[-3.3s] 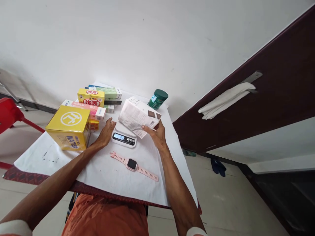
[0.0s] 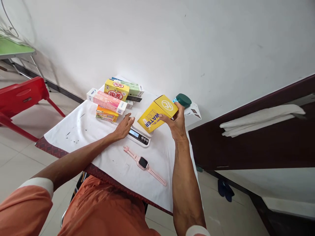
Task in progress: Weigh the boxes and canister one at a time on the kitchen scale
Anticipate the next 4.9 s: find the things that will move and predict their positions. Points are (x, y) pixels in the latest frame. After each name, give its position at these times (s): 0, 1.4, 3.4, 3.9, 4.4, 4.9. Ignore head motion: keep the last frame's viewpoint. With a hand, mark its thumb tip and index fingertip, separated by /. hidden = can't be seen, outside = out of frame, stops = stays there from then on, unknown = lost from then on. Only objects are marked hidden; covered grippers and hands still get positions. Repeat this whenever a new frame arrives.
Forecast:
yellow WATER box: (157, 113) (158, 114) (181, 106) stops
yellow snack box with red logo: (117, 89) (117, 89) (117, 89) (116, 89) (131, 79) (152, 114)
right hand: (159, 116)/(173, 103) (150, 122)/(164, 113) unknown

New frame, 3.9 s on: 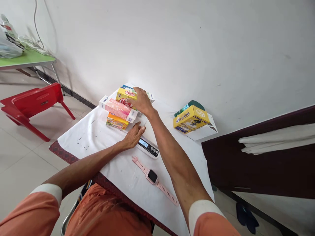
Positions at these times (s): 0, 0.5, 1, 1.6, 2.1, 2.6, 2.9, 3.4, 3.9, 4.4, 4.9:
yellow snack box with red logo: (127, 97) (145, 89) (164, 125) (165, 126) (165, 126) (165, 126) (180, 127) (206, 139) (203, 134) stops
long pink box: (118, 109) (118, 109) (118, 109) (118, 109) (118, 109) (118, 109) (118, 109) (118, 109) (118, 109) (116, 108) (158, 113)
left hand: (145, 126)/(142, 122) (145, 126)/(142, 122) (143, 125)/(141, 122) (144, 125)/(141, 122) (143, 125)/(141, 122) (143, 125)/(142, 122) (143, 125)/(141, 121) (143, 124)/(141, 122) (143, 126)/(141, 123) (144, 129)/(144, 133) (144, 126)/(142, 123)
right hand: (126, 101)/(130, 92) (148, 89)/(154, 84) (166, 121)/(172, 116) (193, 136)/(191, 128) (193, 147)/(182, 147) (163, 137)/(167, 129) (173, 135)/(175, 133) (196, 144)/(201, 144) (198, 140)/(207, 140) (114, 114)/(121, 106) (157, 120)/(164, 115)

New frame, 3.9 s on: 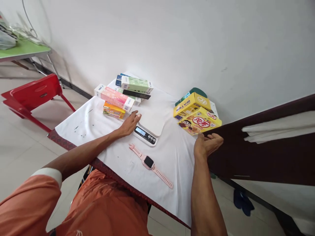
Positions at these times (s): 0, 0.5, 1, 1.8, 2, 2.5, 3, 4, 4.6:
long pink box: (114, 98) (111, 95) (154, 98) (156, 121) (156, 120) (156, 120) (154, 116) (189, 126) (204, 123)
left hand: (139, 113)/(138, 111) (141, 117)/(142, 121) (140, 113)/(139, 111) stops
right hand: (196, 126)/(206, 126) (109, 102)/(117, 94) (153, 106)/(161, 101) (175, 123)/(171, 120) (188, 128)/(174, 128) (184, 128)/(173, 129) (151, 121)/(160, 113) (184, 130)/(193, 124) (199, 120)/(212, 125)

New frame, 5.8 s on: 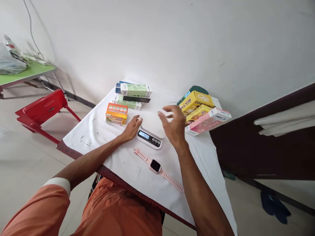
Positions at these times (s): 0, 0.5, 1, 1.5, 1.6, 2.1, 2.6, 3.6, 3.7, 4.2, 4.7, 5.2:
small orange box: (117, 113) (116, 114) (117, 113) (136, 97) (147, 103) (156, 121) (158, 120) (156, 119) (156, 118) (190, 133) (188, 134) (195, 133)
right hand: (159, 114)/(162, 111) (117, 116)/(120, 108) (116, 120)/(118, 108) (132, 108)/(139, 94) (141, 111)/(149, 98) (152, 126)/(158, 115) (185, 129)/(178, 135) (150, 126)/(161, 110) (149, 125)/(159, 111) (182, 135)/(198, 127) (181, 132)/(193, 129) (180, 131)/(179, 139)

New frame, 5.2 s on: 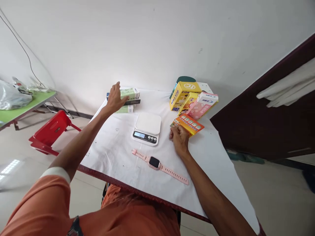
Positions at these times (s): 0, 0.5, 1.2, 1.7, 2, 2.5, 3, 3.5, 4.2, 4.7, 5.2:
long light green box: (128, 94) (126, 86) (154, 121) (153, 122) (153, 122) (156, 121) (173, 93) (186, 97) (183, 100) stops
left hand: (131, 98)/(122, 85) (126, 94)/(123, 87) (151, 127)/(154, 117) (127, 108)/(121, 96) (118, 112)/(110, 101) (153, 125)/(155, 111) (168, 100)/(165, 91) (187, 105)/(179, 97) (130, 99)/(128, 93) (126, 106)/(123, 101) (124, 100)/(120, 98)
right hand: (171, 125)/(173, 133) (173, 124)/(173, 132) (175, 122)/(173, 130) stops

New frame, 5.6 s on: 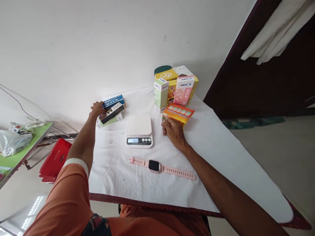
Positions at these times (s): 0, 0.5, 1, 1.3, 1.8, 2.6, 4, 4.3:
blue toothpaste box: (112, 102) (113, 102) (139, 121) (139, 121) (134, 123) (139, 121) (150, 83) (149, 84)
left hand: (110, 111)/(105, 106) (108, 113)/(103, 106) (131, 127)/(128, 119) (129, 126)/(126, 116) (108, 123)/(107, 119) (138, 125)/(135, 119) (151, 92)/(148, 84) (147, 95)/(142, 86)

